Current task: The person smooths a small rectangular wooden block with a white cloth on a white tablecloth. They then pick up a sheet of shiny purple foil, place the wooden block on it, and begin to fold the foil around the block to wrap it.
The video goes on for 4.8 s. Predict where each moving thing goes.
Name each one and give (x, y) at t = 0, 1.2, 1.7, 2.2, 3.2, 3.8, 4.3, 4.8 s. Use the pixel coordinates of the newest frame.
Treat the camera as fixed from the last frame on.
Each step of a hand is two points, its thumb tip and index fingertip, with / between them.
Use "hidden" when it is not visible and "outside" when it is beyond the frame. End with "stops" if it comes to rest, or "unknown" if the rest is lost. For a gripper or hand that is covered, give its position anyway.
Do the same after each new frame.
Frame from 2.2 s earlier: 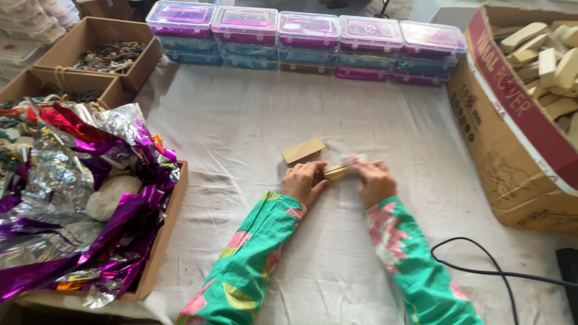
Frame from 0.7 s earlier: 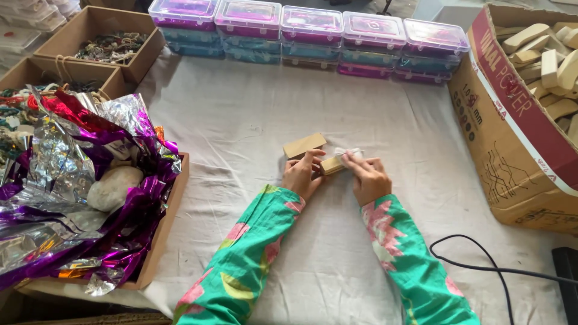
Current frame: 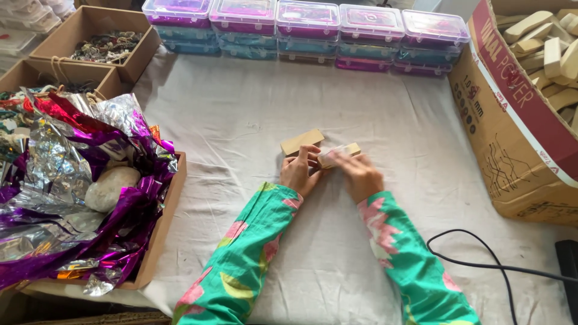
small white cloth: (335, 154) (325, 161) (334, 155) (362, 150) (339, 156) (330, 162) (346, 153) (354, 152)
right hand: (347, 172)/(332, 155) (334, 175)/(322, 164) (349, 170)/(334, 159) (366, 163)/(356, 149) (348, 174)/(336, 160) (342, 177)/(327, 167) (354, 168)/(341, 156) (356, 164)/(345, 152)

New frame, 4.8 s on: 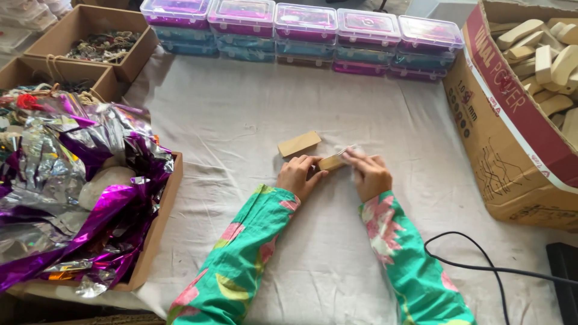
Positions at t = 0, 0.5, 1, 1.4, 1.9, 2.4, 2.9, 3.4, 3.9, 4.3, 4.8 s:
small white cloth: (352, 153) (355, 157) (356, 158) (360, 157) (356, 154) (346, 154) (346, 155) (342, 157) (340, 156) (336, 160) (330, 159)
left hand: (326, 173)/(322, 160) (315, 173)/(321, 158) (327, 176)/(319, 146) stops
right hand: (354, 165)/(344, 154) (359, 166)/(348, 152) (359, 166)/(350, 155) (363, 165)/(353, 151) (363, 165)/(352, 152) (353, 167)/(341, 153) (353, 168)/(341, 155) (350, 169)/(336, 156) (345, 169)/(336, 155) (340, 175)/(331, 161) (339, 175)/(330, 161)

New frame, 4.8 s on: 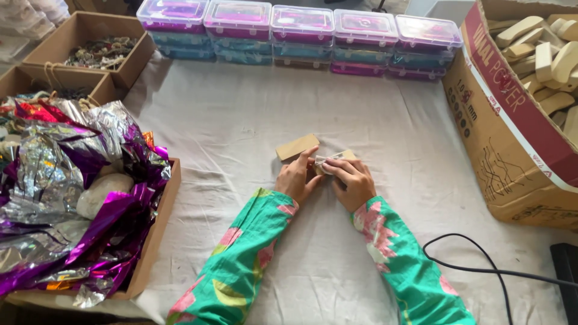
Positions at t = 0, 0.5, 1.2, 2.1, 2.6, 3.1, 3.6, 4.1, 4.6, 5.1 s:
small white cloth: (326, 162) (342, 154) (322, 165) (343, 158) (352, 157) (328, 166) (318, 168) (327, 165) (352, 156) (345, 156)
right hand: (335, 179)/(326, 165) (344, 173)/(333, 153) (335, 179)/(317, 168) (350, 170)/(339, 156) (354, 170)/(344, 156) (341, 178)/(327, 165) (334, 183)/(319, 172) (337, 177)/(323, 166) (357, 169)/(346, 154) (350, 174)/(339, 159)

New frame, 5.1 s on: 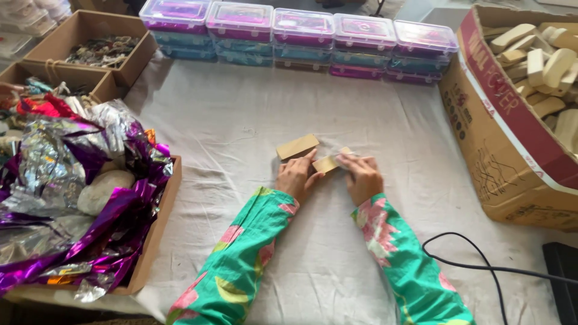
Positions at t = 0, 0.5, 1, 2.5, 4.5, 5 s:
small white cloth: (345, 155) (329, 160) (326, 163) (342, 158) stops
left hand: (324, 174)/(316, 149) (325, 176)/(316, 160) (314, 176)/(315, 151) (319, 177)/(315, 164) unknown
right hand: (349, 173)/(339, 158) (339, 175)/(326, 161) (338, 177)/(323, 162) (347, 171)/(335, 155) stops

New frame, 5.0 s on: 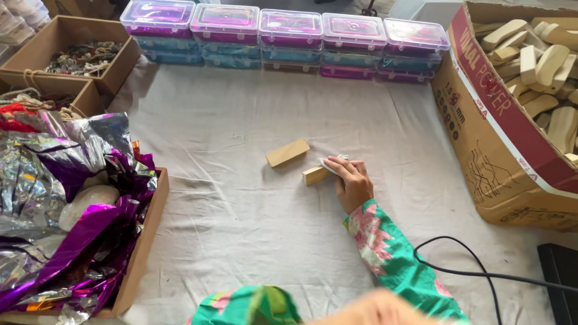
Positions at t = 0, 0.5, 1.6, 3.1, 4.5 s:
small wooden block: (320, 174) (323, 171) (328, 166) (325, 172) (320, 170)
small white cloth: (331, 163) (334, 162) (315, 168) (343, 162) (333, 164)
left hand: (389, 283)/(398, 317) (318, 179)/(311, 165) (309, 178)/(302, 146) (319, 186)/(307, 174) (310, 180)/(300, 164)
right hand: (340, 176)/(326, 160) (339, 176)/(327, 159) (331, 180)/(316, 167) (343, 173)/(336, 164) (340, 177)/(328, 164)

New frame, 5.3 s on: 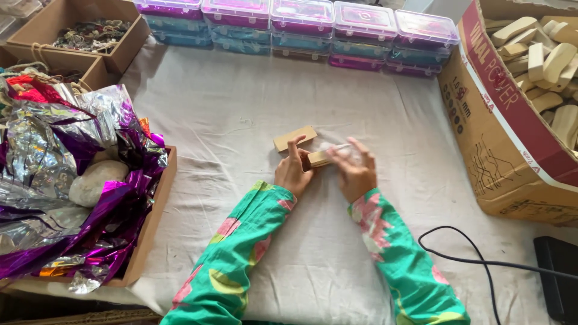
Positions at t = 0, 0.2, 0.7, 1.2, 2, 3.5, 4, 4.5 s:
small wooden block: (294, 138) (294, 138) (294, 138) (294, 138) (295, 138) (333, 155) stops
small white cloth: (336, 151) (324, 155) (342, 147) (347, 152) (387, 158) stops
left hand: (313, 167)/(302, 135) (313, 168)/(302, 133) (316, 166)/(317, 133) (319, 168)/(317, 149) (322, 161)/(317, 145) (315, 168)/(315, 148) stops
right hand: (342, 164)/(328, 151) (341, 168)/(326, 155) (352, 161)/(339, 146) (348, 166)/(337, 153) (334, 167)/(335, 148) (333, 170)/(340, 141) (358, 150)/(375, 130) (339, 170)/(343, 148)

